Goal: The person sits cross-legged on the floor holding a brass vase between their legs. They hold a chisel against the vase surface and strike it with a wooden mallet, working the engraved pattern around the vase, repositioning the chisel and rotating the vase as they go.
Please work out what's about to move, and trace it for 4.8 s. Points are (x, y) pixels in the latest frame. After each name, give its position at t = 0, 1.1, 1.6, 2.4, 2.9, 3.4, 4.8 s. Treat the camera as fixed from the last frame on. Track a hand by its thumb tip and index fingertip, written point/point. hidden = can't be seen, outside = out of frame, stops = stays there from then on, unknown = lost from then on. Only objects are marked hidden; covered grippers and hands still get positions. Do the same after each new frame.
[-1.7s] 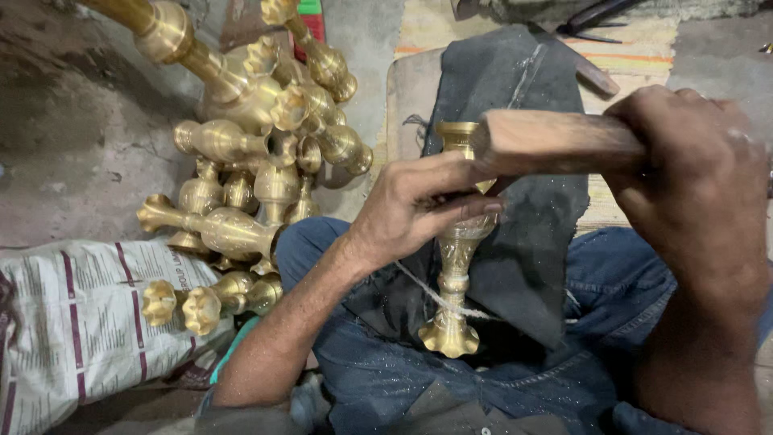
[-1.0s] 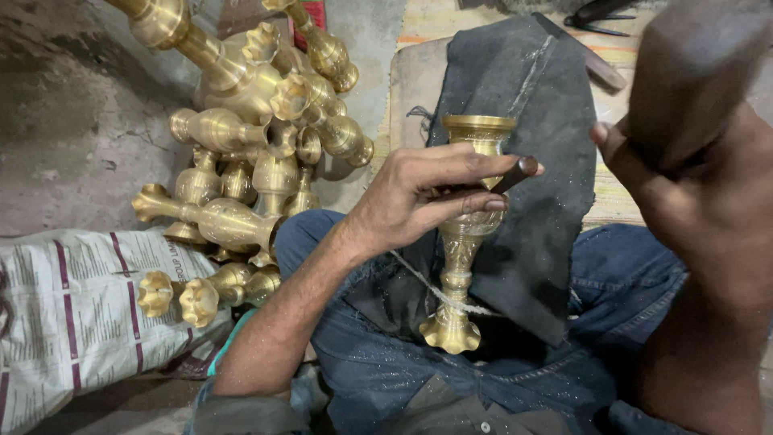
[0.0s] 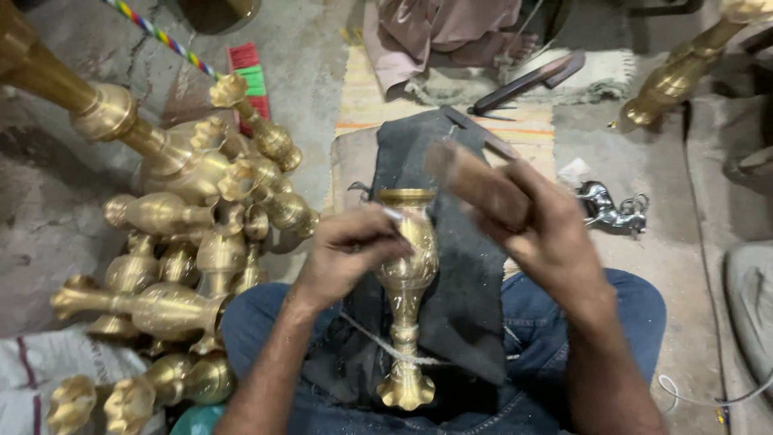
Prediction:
wooden mallet: (483, 187) (468, 165) (463, 188) (503, 188) (485, 177) (476, 202) (493, 193)
steel chisel: (394, 222) (393, 233) (432, 240) (435, 239) (436, 230) (432, 239) (431, 237)
left hand: (405, 250)/(409, 232) (414, 247)/(398, 215) (435, 263)/(429, 233) (438, 265)/(434, 226) (435, 258)/(428, 217) (434, 260)/(430, 231) (430, 263)/(428, 227)
right hand: (467, 218)/(484, 183) (472, 219)/(481, 167) (489, 187)/(493, 153) (507, 201)/(521, 173) (511, 199)/(521, 184) stops

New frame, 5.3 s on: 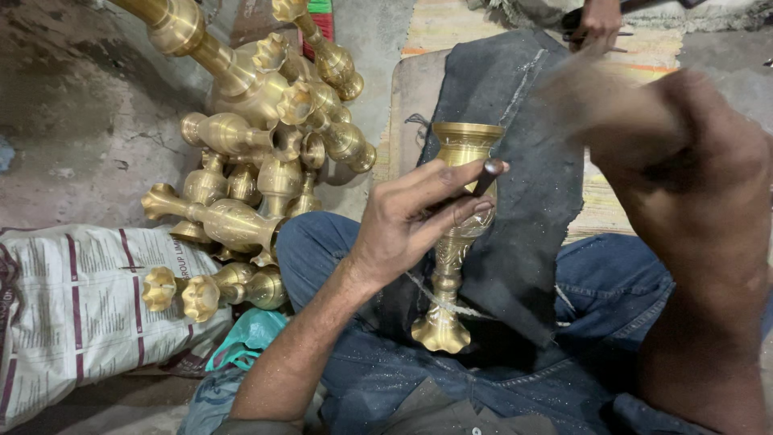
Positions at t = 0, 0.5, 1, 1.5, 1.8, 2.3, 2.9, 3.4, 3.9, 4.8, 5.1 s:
wooden mallet: (610, 115) (547, 155) (546, 152) (547, 180) (632, 105) (543, 147) (584, 128) (597, 156) (570, 196) (574, 195) (579, 195)
steel chisel: (486, 180) (484, 197) (480, 191) (482, 187) (484, 185) (480, 194) (479, 187) (474, 193) (459, 211) (458, 209) (466, 207)
left hand: (476, 216)/(483, 171) (479, 220)/(480, 186) (477, 216)/(483, 176) (468, 222)/(477, 199) (469, 217)/(478, 172) (473, 221)/(477, 182) (466, 220)/(474, 177) (463, 220)/(473, 174) (457, 224)/(464, 185) (453, 233)/(460, 190) (462, 230)/(472, 185)
right hand: (591, 138)/(638, 113) (595, 161)/(602, 132) (583, 149)/(604, 132) (583, 167)/(589, 143) (573, 143)/(602, 119) (586, 155)/(589, 128) (574, 132)/(614, 106) (651, 184)/(656, 160) (628, 196)/(636, 162) (628, 208)/(638, 181) (637, 209)/(651, 183)

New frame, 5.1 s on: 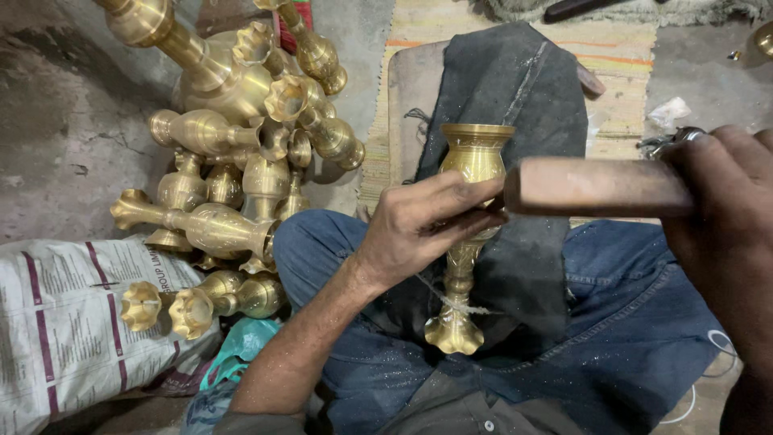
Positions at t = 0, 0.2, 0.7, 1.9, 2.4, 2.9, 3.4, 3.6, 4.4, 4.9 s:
wooden mallet: (604, 187) (602, 186) (684, 172) (627, 190) (626, 173) (591, 179) (568, 144) (552, 111) (562, 108) (571, 153)
steel chisel: (496, 204) (497, 202) (503, 201) (508, 200) (507, 199) (481, 187) (359, 163) (354, 154) (468, 195) (465, 194)
engraved brass vase: (466, 238) (466, 238) (466, 238) (466, 238) (466, 238) (466, 238) (466, 238) (463, 205) (466, 217) (466, 217)
dark cloth-covered work stand: (519, 187) (519, 187) (519, 187) (519, 187) (519, 187) (519, 187) (504, 187) (499, 173) (505, 183) (525, 153)
left hand: (490, 228)/(504, 182) (488, 227)/(497, 187) (486, 229)/(503, 185) (484, 227)/(512, 186) (482, 227)/(510, 184) (469, 215)/(485, 186) (345, 148)/(342, 126) (337, 135)/(331, 114) (488, 208)/(480, 173) (484, 207)/(472, 173)
right hand: (663, 200)/(681, 174) (660, 192)/(685, 178) (651, 189)/(671, 182) (653, 187)/(678, 168) (640, 189)/(668, 171) (617, 187)/(640, 170) (512, 155)/(531, 121) (490, 119)/(508, 79) (512, 122)/(539, 83) (610, 168)/(609, 112)

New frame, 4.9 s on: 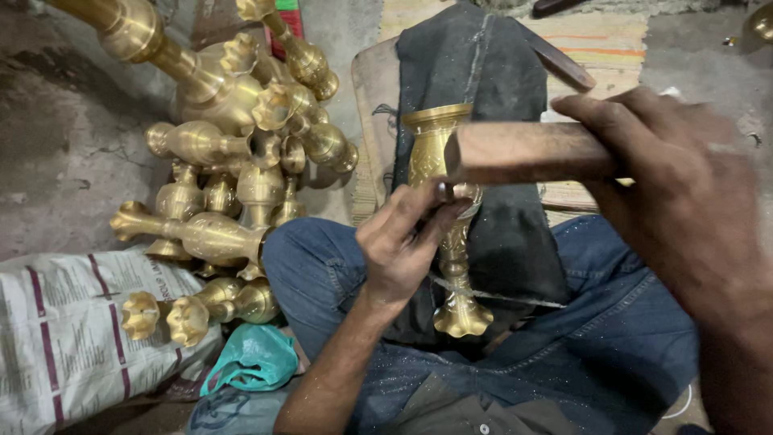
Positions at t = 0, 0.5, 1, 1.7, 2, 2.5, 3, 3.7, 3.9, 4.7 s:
wooden mallet: (541, 152) (550, 196) (540, 184) (542, 173) (543, 172) (584, 157) (551, 186) (561, 134) (582, 127) (655, 140)
steel chisel: (440, 197) hidden hidden hidden hidden (457, 198) (481, 191) (516, 180) (514, 180) (526, 179)
left hand: (460, 209)/(444, 176) (449, 212)/(437, 178) (456, 211)/(441, 180) (460, 202)/(449, 176) (461, 206)/(452, 181) (467, 211)/(461, 179) (462, 213)/(461, 178) (500, 211)/(500, 175) (509, 205)/(514, 165) (511, 208)/(530, 161)
right hand: (582, 166)/(574, 110) (632, 180)/(623, 143) (632, 176)/(627, 151) (641, 158)/(638, 126) (637, 159)/(639, 136) (626, 181)/(641, 147) (622, 188)/(633, 160) (577, 125)/(595, 108) (603, 134)/(627, 110) (612, 144)/(637, 135)

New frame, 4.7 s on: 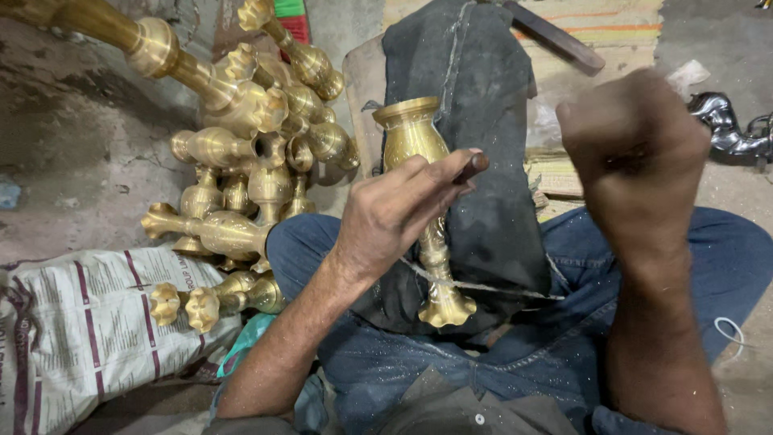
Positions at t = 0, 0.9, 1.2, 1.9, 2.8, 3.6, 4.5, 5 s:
wooden mallet: (610, 121) (542, 137) (668, 77) (653, 98) (516, 153) (514, 125) (502, 125) (478, 128)
steel chisel: (471, 168) (464, 172) (472, 168) (459, 178) (441, 191) (411, 164) stops
left hand: (462, 197)/(468, 150) (463, 198)/(467, 149) (456, 199)/(465, 150) (456, 205)/(462, 156) (439, 212)/(444, 168) (402, 196)/(406, 157) (402, 187)/(411, 149) (405, 184)/(414, 148)
right hand: (569, 127)/(589, 117) (552, 114)/(567, 112) (557, 123)/(580, 128) (550, 114)/(572, 120) (533, 125)/(546, 122) (496, 182)/(533, 134) (508, 164)/(520, 110) (504, 148)/(511, 108)

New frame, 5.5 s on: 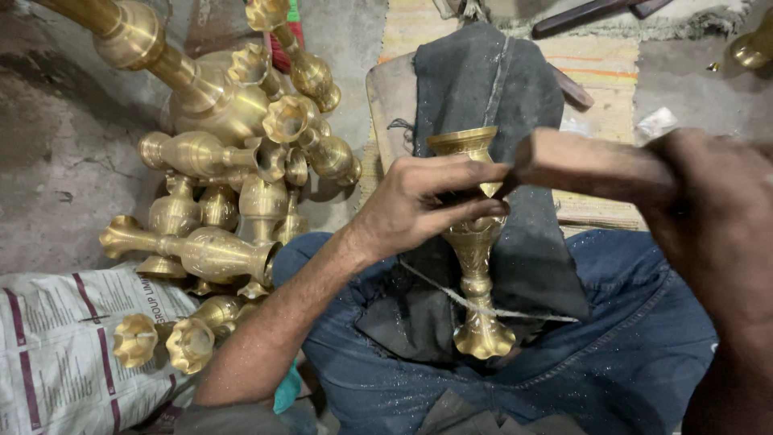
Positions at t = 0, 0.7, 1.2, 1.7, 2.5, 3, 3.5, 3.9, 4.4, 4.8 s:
wooden mallet: (598, 167) (709, 127) (705, 130) (609, 162) (699, 142) (604, 168) (564, 140) (498, 161) (591, 72) (570, 100)
steel chisel: (506, 187) (513, 181) (514, 179) (513, 179) (516, 180) (512, 184) (421, 119) (418, 133) (520, 151) (528, 155)
engraved brass vase: (473, 237) (473, 237) (473, 237) (473, 237) (473, 237) (473, 237) (473, 237) (471, 237) (495, 240) (495, 240)
left hand: (488, 212)/(506, 173) (486, 208)/(509, 171) (488, 205)/(512, 168) (489, 203)/(511, 165) (488, 205)/(514, 170) (491, 210)/(514, 173) (430, 144)/(437, 107) (430, 157)/(428, 121) (522, 183)/(523, 138) (521, 189)/(522, 147)
right hand: (626, 175)/(647, 166) (639, 182)/(660, 173) (623, 174)/(643, 153) (635, 182)/(658, 176) (624, 174)/(647, 165) (616, 186)/(643, 178) (521, 208)/(562, 136) (489, 231)/(500, 139) (591, 138)/(618, 92) (589, 133)/(609, 93)

